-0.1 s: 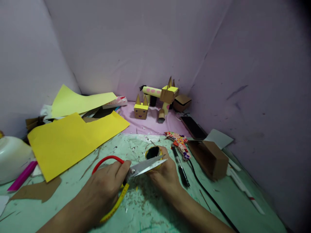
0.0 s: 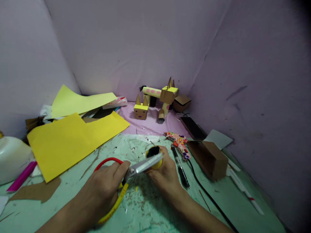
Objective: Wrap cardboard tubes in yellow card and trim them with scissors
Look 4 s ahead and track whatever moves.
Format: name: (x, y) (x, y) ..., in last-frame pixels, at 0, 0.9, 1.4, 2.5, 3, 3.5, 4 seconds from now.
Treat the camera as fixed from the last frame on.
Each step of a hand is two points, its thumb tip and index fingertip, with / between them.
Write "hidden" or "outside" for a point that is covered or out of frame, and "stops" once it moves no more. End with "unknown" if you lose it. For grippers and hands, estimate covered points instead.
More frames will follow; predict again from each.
red and yellow handled scissors: (127, 174) (111, 157) (110, 156) (112, 157) (110, 156) (81, 141) (106, 152)
yellow-covered cardboard tube: (154, 157) (155, 152) (157, 152) (151, 120) stops
bright yellow card sheet: (73, 142) (73, 142) (73, 142) (73, 142) (73, 142) (73, 133) hidden
left hand: (118, 176)/(130, 165) (108, 160)/(112, 155) (106, 160)/(107, 154) (104, 162)/(109, 156) (100, 163)/(106, 154) (74, 147)/(72, 140) (95, 163)/(100, 148)
right hand: (144, 166)/(150, 154) (153, 153)/(151, 147) (159, 143)/(149, 145) (151, 115)/(151, 114) (143, 120)/(141, 116) (119, 121)/(122, 120) unknown

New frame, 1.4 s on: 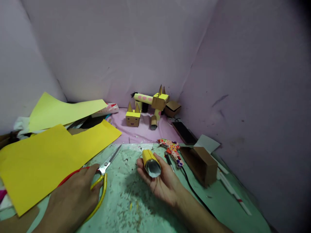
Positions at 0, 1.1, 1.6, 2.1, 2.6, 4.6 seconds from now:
red and yellow handled scissors: (101, 171) (103, 172) (101, 172) (66, 157) (95, 169) (72, 151)
yellow-covered cardboard tube: (151, 163) (144, 127) stops
bright yellow card sheet: (52, 159) (52, 159) (52, 159) (56, 149) hidden hidden
brown cardboard tube: (154, 122) (154, 122) (154, 122) (154, 122) hidden (164, 121)
left hand: (96, 177)/(97, 170) (93, 179)/(99, 171) (89, 182)/(96, 170) (57, 166)/(54, 158) (83, 185)/(89, 167) unknown
right hand: (153, 153)/(142, 157) (143, 122)/(144, 121) (135, 129)/(133, 125) (110, 130)/(113, 129) unknown

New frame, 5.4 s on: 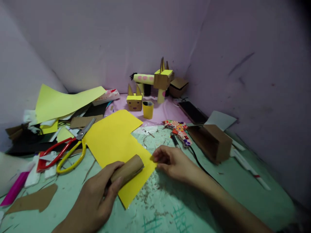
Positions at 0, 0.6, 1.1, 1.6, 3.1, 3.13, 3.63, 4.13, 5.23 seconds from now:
bright yellow card sheet: (119, 148) (124, 143) (124, 145) (125, 159) (128, 149) (128, 149) (132, 147) (130, 147) (136, 116)
brown cardboard tube: (127, 171) (118, 170) (123, 175) hidden (134, 189) (134, 189) (131, 194) (134, 194) (64, 123)
left hand: (119, 177)/(124, 165) (114, 167)/(114, 162) (125, 181)/(123, 166) unknown
right hand: (159, 165)/(152, 158) (157, 169)/(148, 162) (154, 170)/(149, 172) (149, 204)/(150, 208) (162, 196)/(155, 192) (162, 196)/(155, 193) (161, 197)/(160, 196) (159, 209)/(159, 196) (166, 140)/(163, 143)

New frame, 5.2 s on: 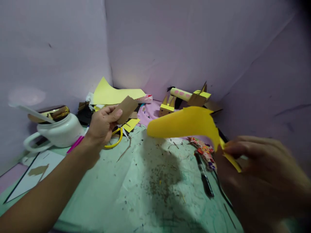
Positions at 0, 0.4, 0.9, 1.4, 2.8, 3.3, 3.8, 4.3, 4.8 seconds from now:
bright yellow card sheet: (190, 124) (157, 156) (152, 167) (159, 160) (160, 148) stops
brown cardboard tube: (124, 110) (107, 100) (135, 124) (139, 129) hidden hidden (170, 196) (176, 198) (176, 202)
left hand: (125, 110)/(122, 108) (108, 105)/(99, 92) (136, 125)/(132, 117) (140, 130)/(136, 123) unknown
right hand: (215, 151)/(217, 152) (130, 194)/(129, 197) (177, 156)/(180, 151) (173, 143)/(173, 135) (204, 198)/(198, 191) (188, 199)/(185, 196) (233, 196)/(223, 184) (192, 223)/(203, 220) (193, 218)/outside

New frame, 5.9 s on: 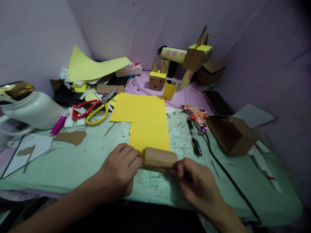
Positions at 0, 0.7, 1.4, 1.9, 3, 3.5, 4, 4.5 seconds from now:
brown cardboard tube: (160, 159) (159, 150) (157, 152) stops
left hand: (133, 166)/(141, 167) (137, 149)/(137, 158) (142, 161)/(139, 155) (146, 156)/(146, 166) (144, 159)/(143, 167) unknown
right hand: (176, 170)/(181, 180) (170, 160)/(170, 157) (168, 160)/(173, 158) (167, 164)/(173, 159) (169, 163)/(178, 163) (183, 163)/(173, 136) (184, 160)/(180, 144) (164, 161)/(167, 145)

